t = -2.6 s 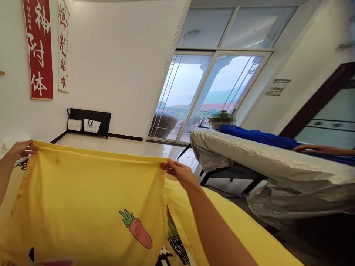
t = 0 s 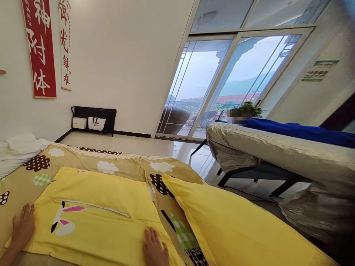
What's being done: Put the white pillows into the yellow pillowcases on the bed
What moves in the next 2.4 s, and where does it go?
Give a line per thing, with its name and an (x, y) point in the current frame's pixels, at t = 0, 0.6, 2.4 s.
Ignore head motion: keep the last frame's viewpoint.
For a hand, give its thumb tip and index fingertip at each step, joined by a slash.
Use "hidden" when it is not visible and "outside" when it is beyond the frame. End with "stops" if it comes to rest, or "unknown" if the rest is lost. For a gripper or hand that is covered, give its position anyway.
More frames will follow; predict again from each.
yellow pillowcase with rabbit print: (93, 213) (98, 207) (98, 207)
left hand: (32, 218)/(36, 206) (46, 220)/(46, 208) (81, 180)/(81, 175)
right hand: (143, 242)/(143, 227) (142, 247)/(144, 232) (125, 190)/(126, 185)

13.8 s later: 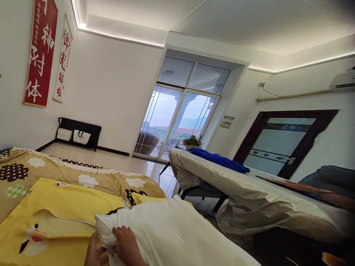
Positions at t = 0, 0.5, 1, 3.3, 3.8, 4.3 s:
yellow pillowcase with rabbit print: (62, 225) (62, 225) (62, 225) (62, 225) (44, 194) (47, 192)
white pillow: (169, 236) (169, 238) (166, 234) (103, 210) stops
left hand: (98, 228)/(101, 231) (110, 230)/(107, 229) (114, 235)/(113, 232) (58, 200)/(59, 198) (57, 208)/(57, 204) (62, 200)/(63, 196)

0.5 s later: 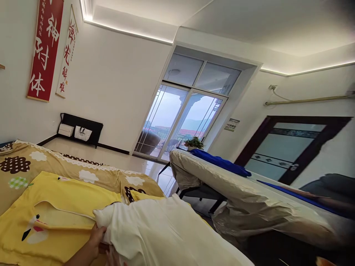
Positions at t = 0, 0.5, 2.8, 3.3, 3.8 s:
yellow pillowcase with rabbit print: (62, 219) (62, 219) (62, 219) (45, 188) (48, 185)
white pillow: (166, 235) (164, 231) (102, 205) stops
left hand: (108, 225)/(106, 224) (112, 229)/(112, 227) (59, 194)/(60, 192) (58, 202)/(57, 197) (63, 194)/(64, 190)

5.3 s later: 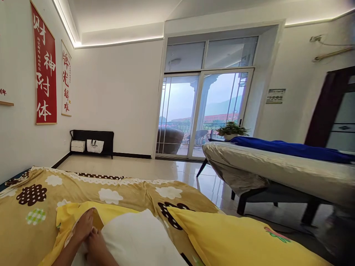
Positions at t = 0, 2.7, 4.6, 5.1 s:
yellow pillowcase with rabbit print: (72, 224) (73, 228) (59, 260) (64, 254)
white pillow: (136, 242) (131, 229) hidden hidden
left hand: (90, 218)/(94, 211) (98, 216)/(101, 217) outside outside
right hand: (89, 253)/(84, 233) (86, 238)/(90, 233) unknown

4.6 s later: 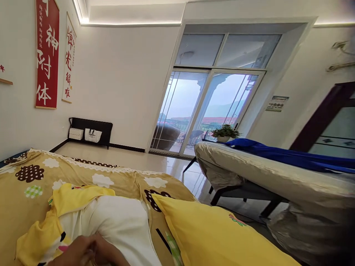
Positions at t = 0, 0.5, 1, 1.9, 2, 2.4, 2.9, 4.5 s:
yellow pillowcase with rabbit print: (55, 225) (60, 222) (63, 219) (57, 224) (57, 224) (57, 224) (59, 224) (66, 213)
white pillow: hidden hidden (102, 227) (98, 240) (97, 240) (94, 234) (94, 231) (91, 240)
left hand: (96, 259)/(97, 251) (88, 252)/(89, 252) (82, 237)/(82, 245) (107, 218)/(111, 200) (113, 219)/(115, 205) outside/(117, 215) (109, 265)/(111, 219) outside/(116, 263)

